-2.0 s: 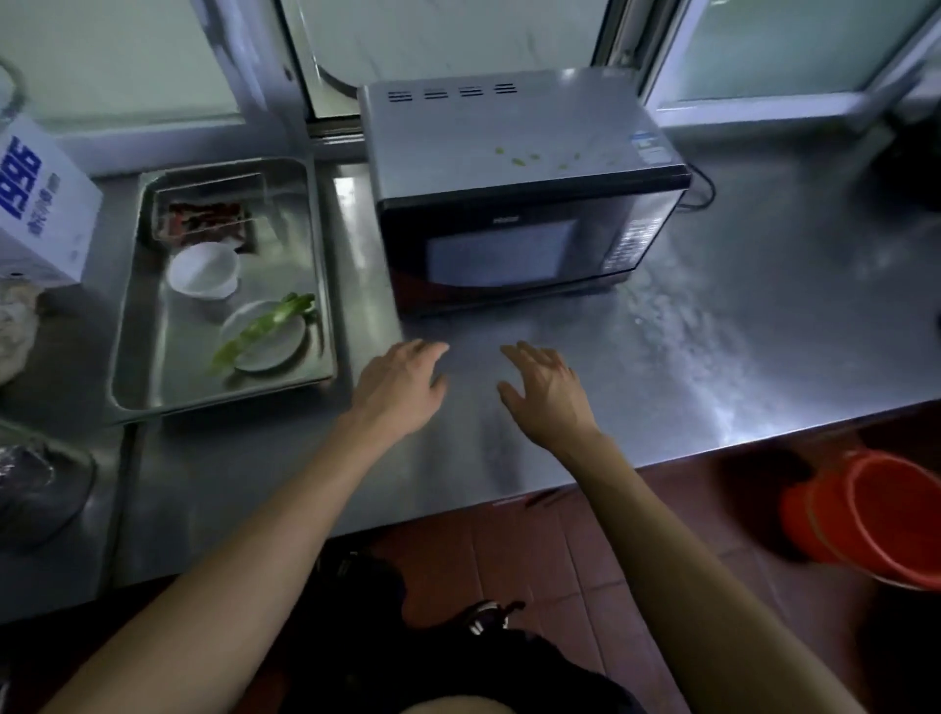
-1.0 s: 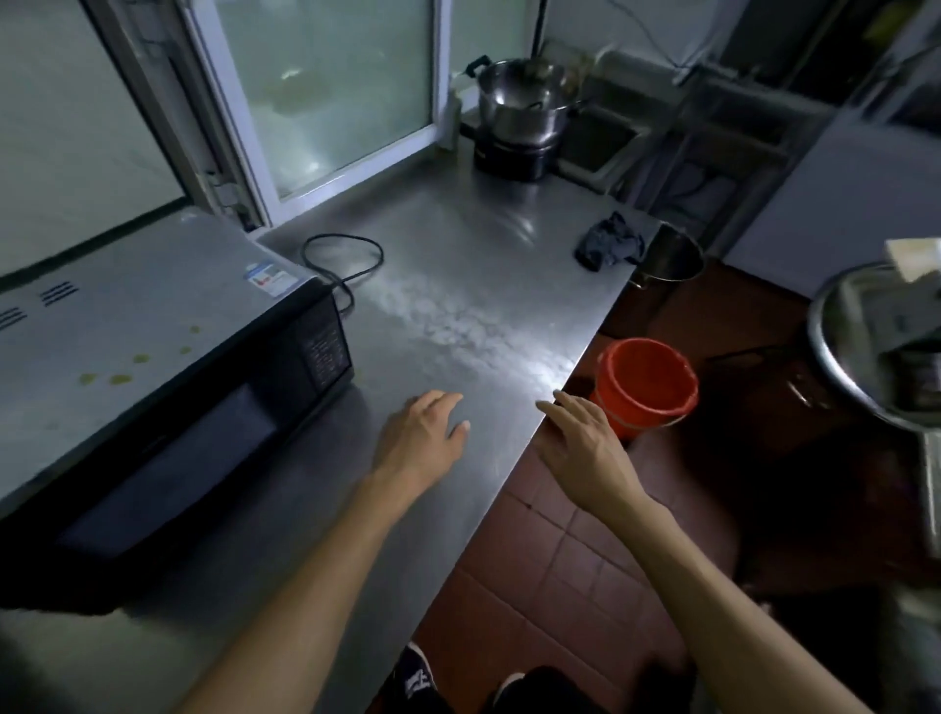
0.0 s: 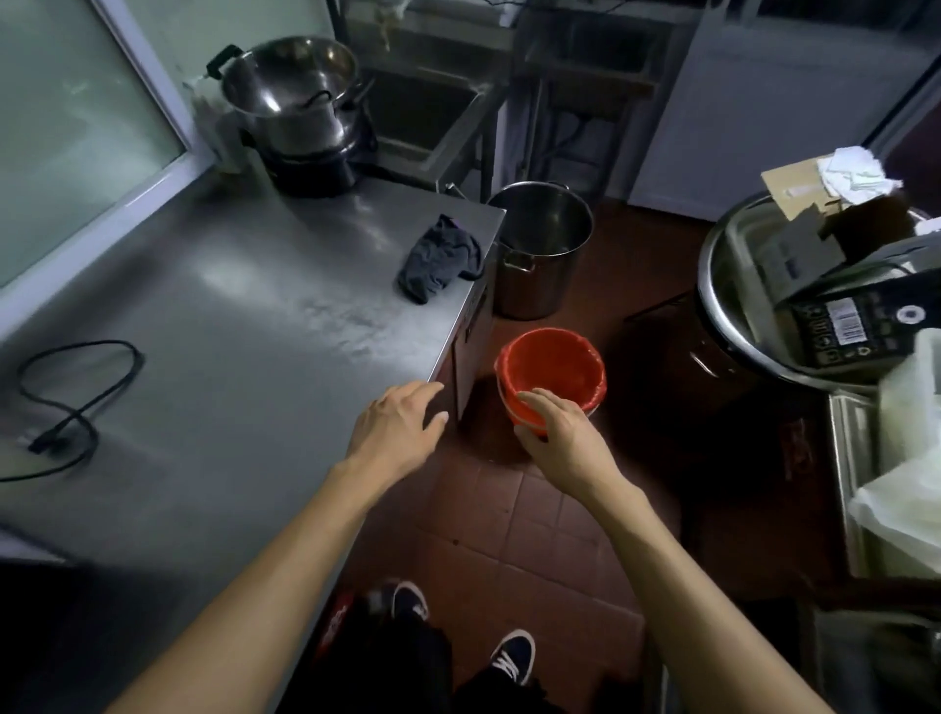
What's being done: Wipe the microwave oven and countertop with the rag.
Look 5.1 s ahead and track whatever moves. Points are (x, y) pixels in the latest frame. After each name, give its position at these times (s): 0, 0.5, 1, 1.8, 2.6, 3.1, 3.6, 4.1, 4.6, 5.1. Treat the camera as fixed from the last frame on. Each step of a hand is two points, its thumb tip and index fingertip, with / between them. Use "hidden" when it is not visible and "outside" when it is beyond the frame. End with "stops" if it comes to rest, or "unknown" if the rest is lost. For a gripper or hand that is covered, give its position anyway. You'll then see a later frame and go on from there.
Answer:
dark gray rag with purple patch: (440, 259) (440, 259) (440, 259) (433, 250) (340, 317) (236, 455) (12, 611) outside outside outside
left hand: (443, 410)/(440, 381) (422, 310)/(418, 293) (426, 274)/(417, 264) (431, 276)/(419, 258) (347, 346)/(324, 319) (253, 498)/(208, 469) (20, 671)/outside outside outside outside
right hand: (520, 430)/(525, 392) (480, 316)/(479, 294) (465, 269)/(454, 243) (451, 271)/(436, 251) (371, 321)/(350, 307) (287, 444)/(247, 434) (92, 575)/(29, 577) outside outside outside

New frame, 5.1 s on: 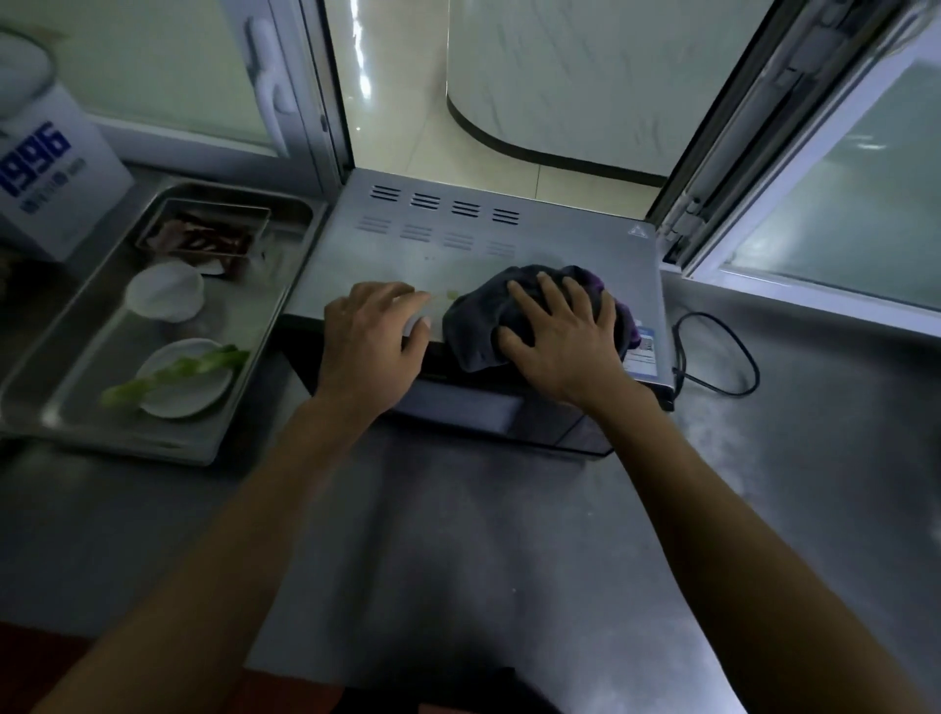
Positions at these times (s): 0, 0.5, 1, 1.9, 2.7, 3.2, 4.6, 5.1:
dark gray rag with purple patch: (526, 315) (402, 275) (416, 294) (617, 342) (425, 288) (376, 304) (550, 387) (363, 373)
left hand: (418, 320)/(419, 298) (297, 307)/(310, 294) (327, 310)/(340, 284) (511, 365)/(512, 343) (289, 326)/(299, 313) (282, 328)/(295, 297) (436, 375)/(450, 346) (293, 315)/(323, 313)
right hand: (505, 329)/(514, 280) (371, 286)/(379, 239) (389, 315)/(385, 271) (602, 354)/(598, 312) (392, 295)/(404, 256) (345, 322)/(357, 278) (505, 389)/(568, 385) (317, 369)/(385, 375)

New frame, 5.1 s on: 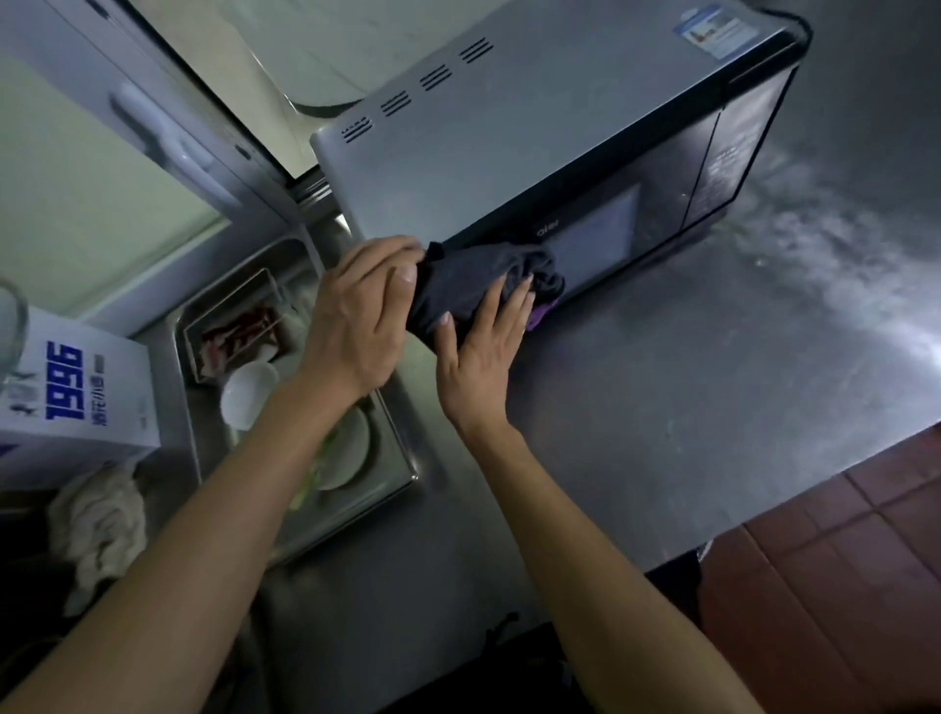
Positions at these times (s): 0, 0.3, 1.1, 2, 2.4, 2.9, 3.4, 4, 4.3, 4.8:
dark gray rag with purple patch: (482, 286) (471, 306) (727, 142) (557, 278) (472, 336) (527, 393) (529, 388) (519, 397) (501, 381) (500, 381)
left hand: (396, 261)/(413, 250) (421, 261)/(427, 247) (703, 94)/(679, 91) (493, 250)/(488, 215) (437, 303)/(435, 268) (473, 380)/(467, 352) (518, 444)/(506, 411) (516, 437)/(500, 409) (493, 401)/(482, 382) (501, 414)/(491, 381)
right hand: (444, 313)/(500, 275) (429, 333)/(482, 295) (719, 145)/(759, 126) (546, 286)/(584, 273) (450, 344)/(491, 314) (516, 410)/(522, 373) (557, 411)/(548, 375) (562, 426)/(536, 392) (533, 409)/(513, 366) (532, 413)/(504, 365)

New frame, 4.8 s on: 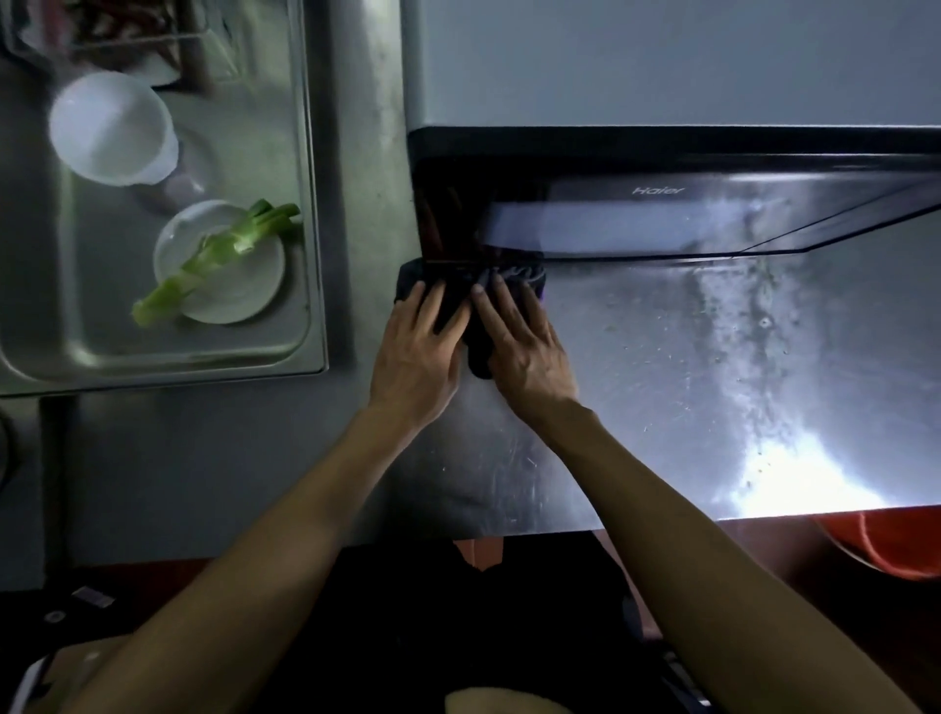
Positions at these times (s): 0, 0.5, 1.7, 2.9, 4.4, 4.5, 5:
dark gray rag with purple patch: (472, 303) (575, 306) (704, 334) (504, 415) (777, 272) (782, 268) (789, 314)
left hand: (454, 340)/(461, 297) (559, 331)/(555, 288) (683, 375)/(691, 336) (488, 469)/(484, 429) (763, 318)/(754, 270) (765, 317)/(753, 272) (780, 371)/(763, 330)
right hand: (486, 354)/(487, 289) (610, 342)/(596, 298) (729, 389)/(729, 342) (550, 462)/(528, 422) (799, 307)/(782, 267) (812, 301)/(781, 270) (834, 346)/(803, 321)

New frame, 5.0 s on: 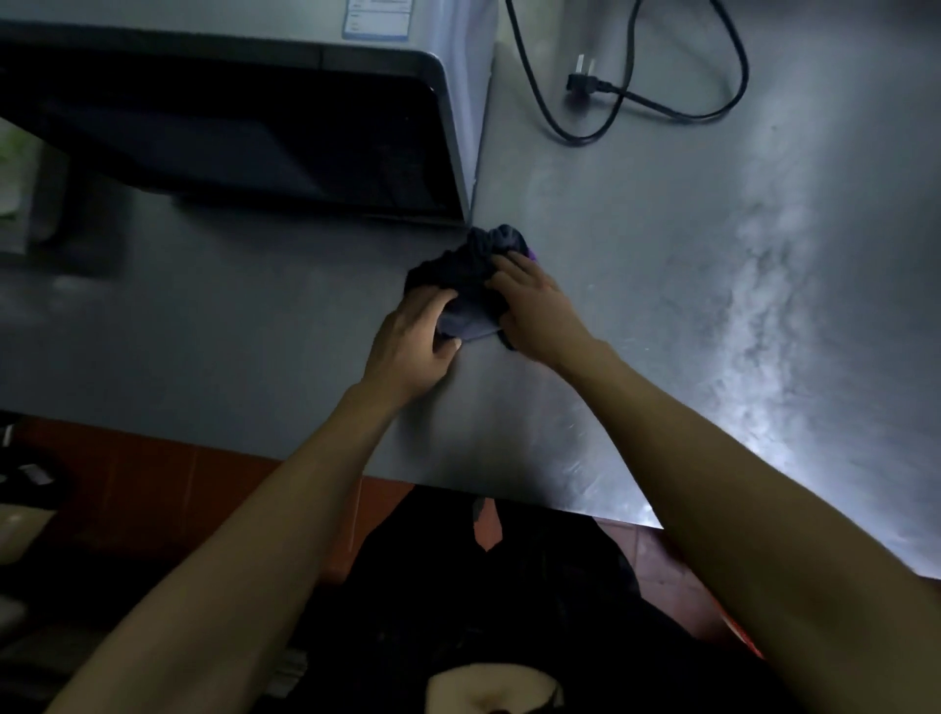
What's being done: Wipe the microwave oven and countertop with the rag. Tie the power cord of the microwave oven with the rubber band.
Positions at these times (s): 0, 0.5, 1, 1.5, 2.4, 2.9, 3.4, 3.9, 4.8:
dark gray rag with purple patch: (470, 283) (497, 352) (628, 398) (899, 504) outside outside outside stops
left hand: (453, 339)/(444, 296) (446, 391)/(463, 357) (553, 441)/(593, 420) (873, 537)/(933, 540) outside outside (855, 456)/(844, 406) (657, 389)/(645, 345) (611, 173)/(594, 162)
right hand: (511, 322)/(495, 295) (531, 408)/(510, 365) (672, 487)/(662, 443) outside outside outside (917, 475)/(907, 431) (750, 389)/(737, 355) (702, 178)/(700, 148)

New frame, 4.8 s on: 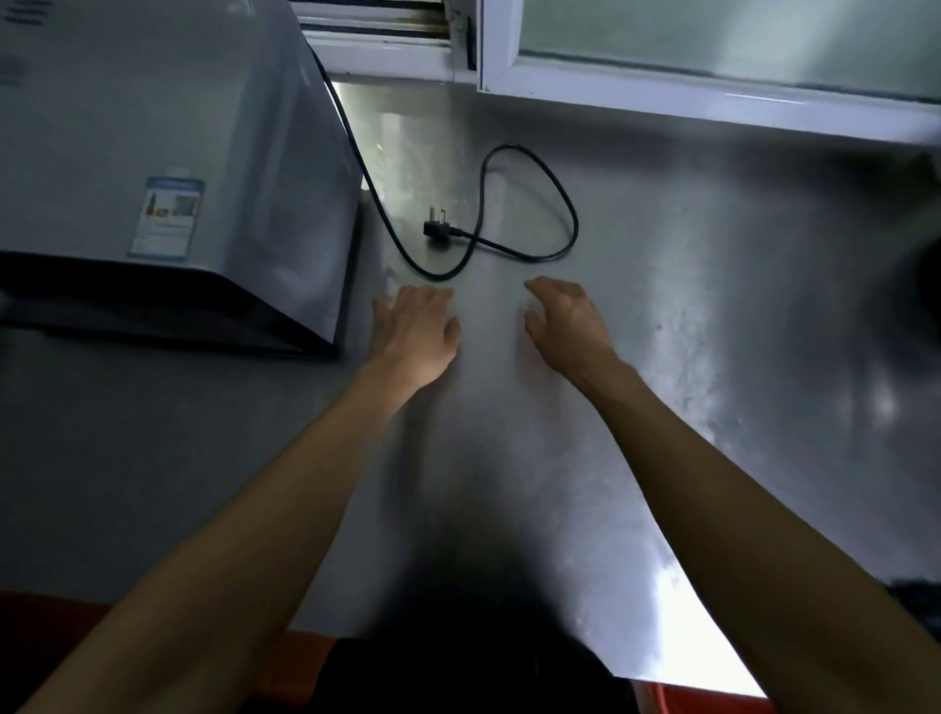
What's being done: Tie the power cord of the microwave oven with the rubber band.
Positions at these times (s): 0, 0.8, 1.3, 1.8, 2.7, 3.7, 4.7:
black microwave power cord: (482, 224) (487, 233) (546, 247) (597, 232) (486, 256) (504, 240) (539, 165)
left hand: (453, 314)/(445, 299) (424, 287)/(433, 280) (450, 267)/(462, 265) (513, 234)/(529, 228) (473, 279)/(493, 256) (396, 222)/(395, 229) (461, 162)/(442, 179)
right hand: (535, 317)/(535, 289) (517, 256)/(513, 253) (613, 281)/(603, 267) (656, 282)/(639, 270) (522, 296)/(512, 252) (534, 254)/(541, 253) (602, 163)/(613, 174)

